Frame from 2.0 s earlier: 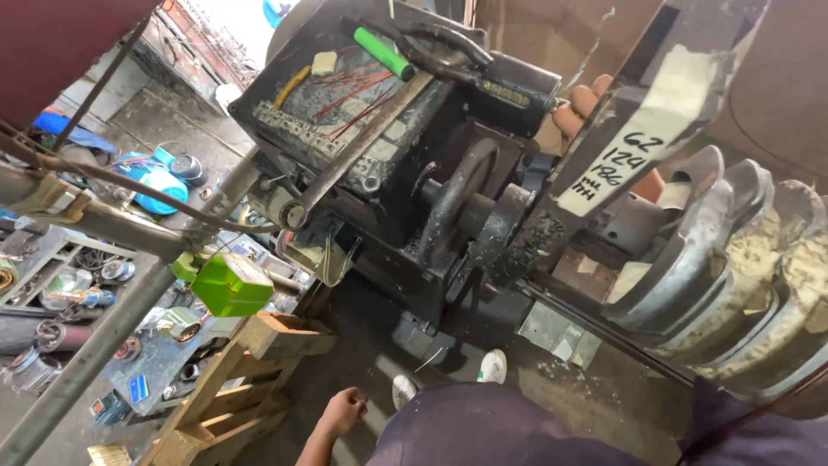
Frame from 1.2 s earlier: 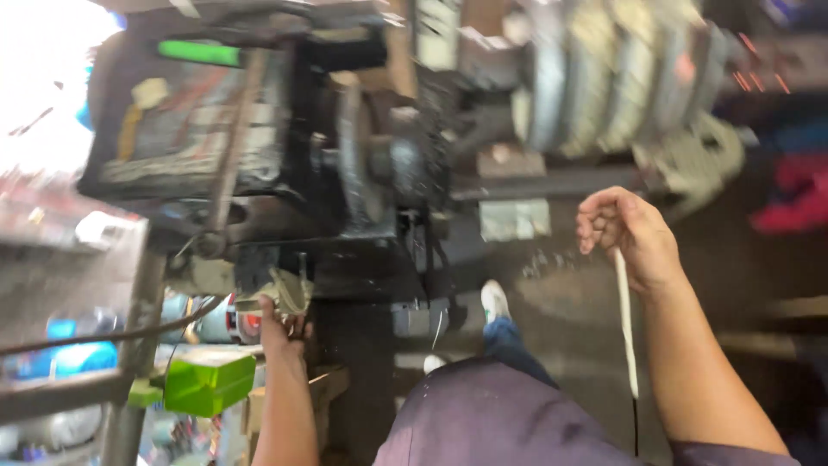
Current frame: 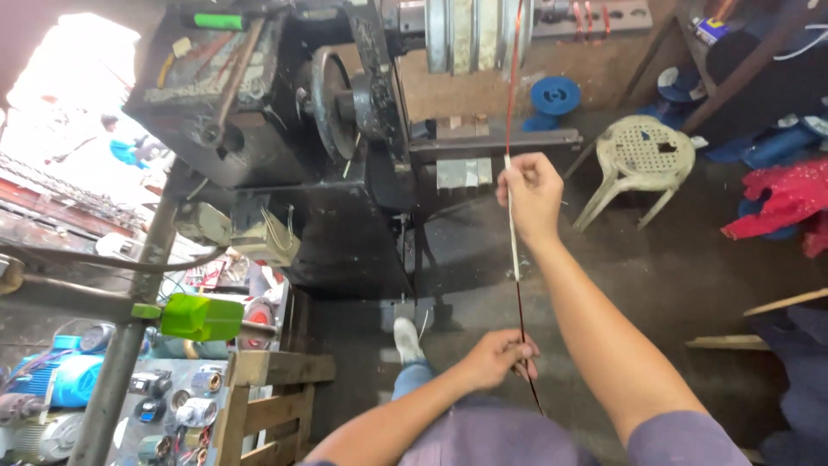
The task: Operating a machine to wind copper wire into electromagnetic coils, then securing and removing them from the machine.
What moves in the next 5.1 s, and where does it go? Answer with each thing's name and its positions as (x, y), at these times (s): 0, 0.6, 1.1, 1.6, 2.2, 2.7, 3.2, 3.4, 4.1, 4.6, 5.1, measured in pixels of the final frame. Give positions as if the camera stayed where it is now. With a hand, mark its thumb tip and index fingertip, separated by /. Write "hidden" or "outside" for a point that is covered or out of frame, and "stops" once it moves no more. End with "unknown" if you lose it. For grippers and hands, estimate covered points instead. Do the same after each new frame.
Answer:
white wire guide sleeve: (512, 223) (498, 232) (502, 281) (512, 286) (510, 292) (504, 292) (504, 286) (510, 265) (501, 291) (507, 273) (506, 281)
copper wire strand: (520, 311) (510, 303) (504, 200) (511, 208) (506, 222) (504, 233) (504, 225) (508, 190) (505, 229) (513, 207) (508, 210)
left hand: (531, 349)/(535, 355) (517, 338)/(524, 347) (516, 339)/(518, 331) (533, 363)/(537, 365) (532, 365)/(537, 374) (522, 356)/(531, 361) (522, 350)/(535, 357) (529, 335)/(541, 345) (517, 353)/(523, 361) (521, 335)/(525, 342) (522, 339)/(530, 344)
right hand: (509, 173)/(511, 175) (497, 173)/(492, 180) (502, 240)/(495, 237) (514, 246)/(505, 244) (511, 253)/(503, 252) (505, 256)/(499, 251) (503, 251)/(497, 250) (507, 229)/(501, 229) (499, 254)/(493, 258) (505, 240)/(499, 240) (501, 244)/(497, 245)

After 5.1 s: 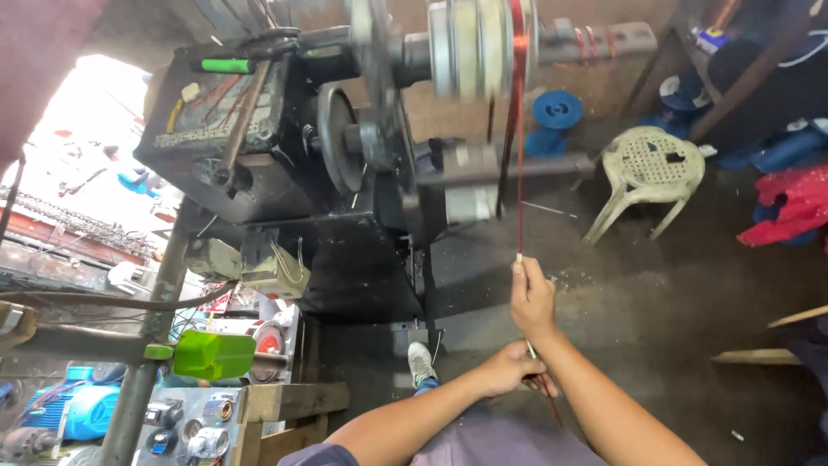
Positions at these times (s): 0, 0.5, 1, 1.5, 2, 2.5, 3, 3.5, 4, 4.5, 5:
white wire guide sleeve: (525, 306) (528, 283) (522, 303) (527, 314) (529, 302) (522, 291) (525, 293) (517, 315) (523, 321) (523, 316) (526, 298)
copper wire strand: (520, 227) (522, 202) (518, 238) (522, 238) (527, 218) (518, 208) (519, 211) (511, 251) (523, 249) (523, 239) (523, 215)
left hand: (545, 365)/(554, 369) (553, 347)/(557, 344) (545, 364)/(546, 364) (548, 370)/(545, 389) (549, 363)/(553, 377) (543, 356)/(542, 369) (546, 354)/(545, 356) (538, 371)/(540, 376) (544, 374)/(542, 377) (539, 367)/(540, 366) (546, 360)/(544, 363)
right hand: (518, 267)/(513, 268) (524, 240)/(518, 249) (517, 261)/(512, 267) (521, 270)/(517, 278) (526, 255)/(518, 264) (517, 256)/(515, 266) (519, 248)/(515, 260) (512, 277)/(511, 285) (519, 277)/(516, 287) (519, 271)/(513, 275) (521, 262)/(517, 264)

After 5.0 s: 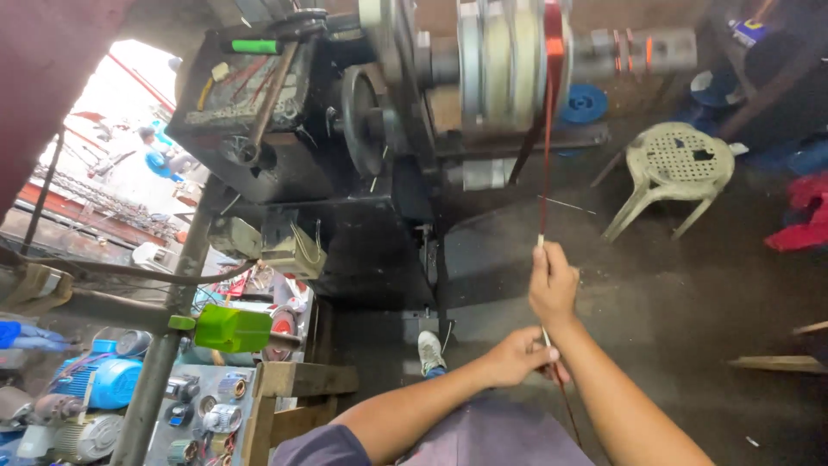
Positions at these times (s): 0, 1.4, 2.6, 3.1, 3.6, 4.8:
white wire guide sleeve: (542, 291) (536, 313) (538, 373) (526, 347) (530, 319) (542, 305)
copper wire strand: (543, 210) (531, 234) (516, 269) (515, 275) (521, 248) (536, 220)
left hand: (559, 355)/(557, 358) (530, 341)/(531, 336) (518, 304)/(522, 307) (550, 402)/(557, 415) (550, 377)/(556, 388) (555, 390)/(568, 402)
right hand: (539, 256)/(534, 258) (533, 269)/(525, 271) (524, 326)/(516, 329) (520, 312)/(512, 316) (523, 284)/(516, 287) (537, 261)/(529, 271)

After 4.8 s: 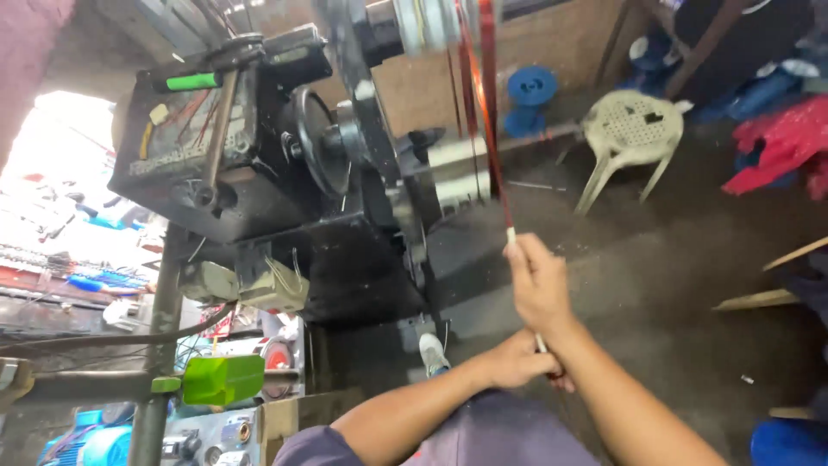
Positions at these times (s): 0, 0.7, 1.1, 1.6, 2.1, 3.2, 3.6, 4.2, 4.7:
white wire guide sleeve: (525, 291) (513, 326) (508, 323) (506, 305) (506, 302) (512, 305) (510, 313) (506, 292) (500, 284)
copper wire strand: (505, 207) (504, 259) (498, 258) (499, 242) (496, 236) (504, 240) (500, 249) (495, 227) (490, 234)
left hand: (554, 370)/(569, 379) (528, 371)/(539, 375) (528, 368)/(518, 365) (525, 353)/(519, 354) (524, 348)/(522, 349) (525, 344)/(528, 355) (531, 362)/(531, 370) (527, 336)/(531, 341) (525, 335)/(524, 338)
right hand: (512, 248)/(507, 260) (502, 295)/(498, 296) (498, 295)/(496, 291) (501, 285)/(498, 277) (498, 274)/(496, 277) (502, 273)/(497, 267) (500, 288)/(496, 283) (496, 262)/(493, 260) (492, 260)/(491, 261)

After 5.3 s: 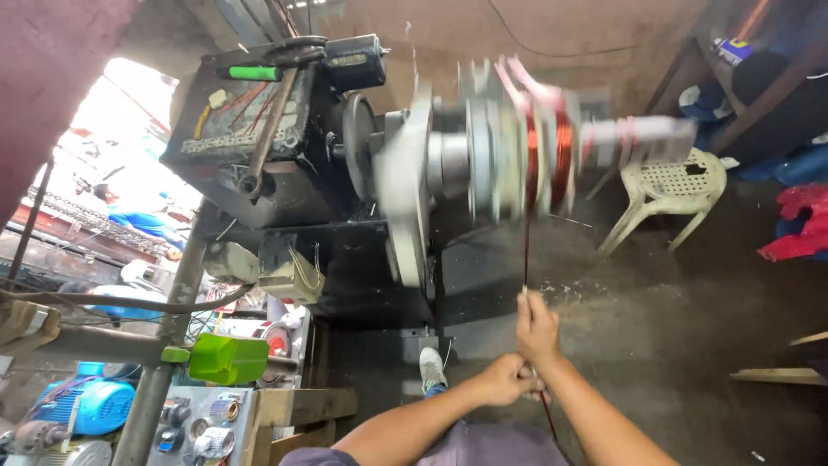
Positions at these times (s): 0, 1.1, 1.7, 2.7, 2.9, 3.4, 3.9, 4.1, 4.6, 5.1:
white wire guide sleeve: (528, 330) (532, 299) (535, 326) (534, 294) (529, 307) (532, 338) (513, 364) (516, 373) (530, 392) (519, 306)
copper wire strand: (525, 259) (522, 229) (534, 247) (530, 213) (523, 231) (525, 257) (509, 281) (507, 282) (500, 284) (508, 225)
grooved coil former assembly: (517, 149) (517, 149) (517, 149) (517, 149) (517, 149) (502, 154) (502, 121) stops
left hand: (541, 382)/(543, 392) (549, 365)/(555, 351) (553, 384)/(554, 372) (547, 365)/(552, 345) (544, 370)/(548, 357) (488, 314)/(488, 297) (479, 269)/(478, 274) (516, 130)/(535, 144) (495, 178)/(502, 189) (507, 260)/(526, 266)
right hand: (521, 296)/(519, 299) (528, 264)/(522, 274) (534, 282)/(528, 292) (533, 262)/(524, 274) (526, 271)/(517, 282) (530, 280)/(518, 289) (510, 319)/(506, 331) (512, 332)/(508, 344) (514, 344)/(516, 362) (513, 253)/(500, 255)

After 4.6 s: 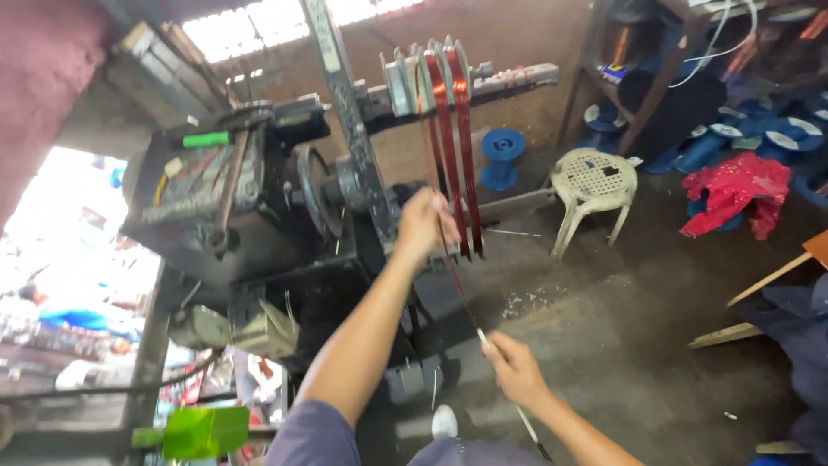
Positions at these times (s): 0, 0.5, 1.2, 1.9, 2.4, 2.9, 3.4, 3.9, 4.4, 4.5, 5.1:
white wire guide sleeve: (508, 386) (482, 309) (456, 211) (481, 318) (479, 321) (483, 302) (487, 327) (479, 320) (480, 301) (477, 308) (482, 341)
copper wire strand: (462, 291) (458, 238) (511, 343) (462, 255) (461, 254) (462, 226) (466, 247) (463, 246) (465, 228) (459, 239) (470, 280)
left hand: (438, 199)/(446, 208) (463, 268)/(481, 272) (552, 426)/(559, 438) (525, 387)/(532, 407) (511, 380)/(518, 395) (522, 372)/(524, 388) (530, 411)/(536, 416) (520, 385)/(524, 395) (522, 374)/(524, 386) (515, 375)/(521, 386) (510, 391)/(517, 408)
right hand: (485, 344)/(491, 361) (468, 262)/(457, 267) (441, 169)/(442, 180) (469, 276)/(463, 287) (468, 282)/(464, 292) (471, 256)/(467, 266) (473, 282)/(470, 295) (467, 275)/(466, 288) (469, 264)/(469, 280) (465, 268)/(467, 282) (472, 299)/(470, 311)

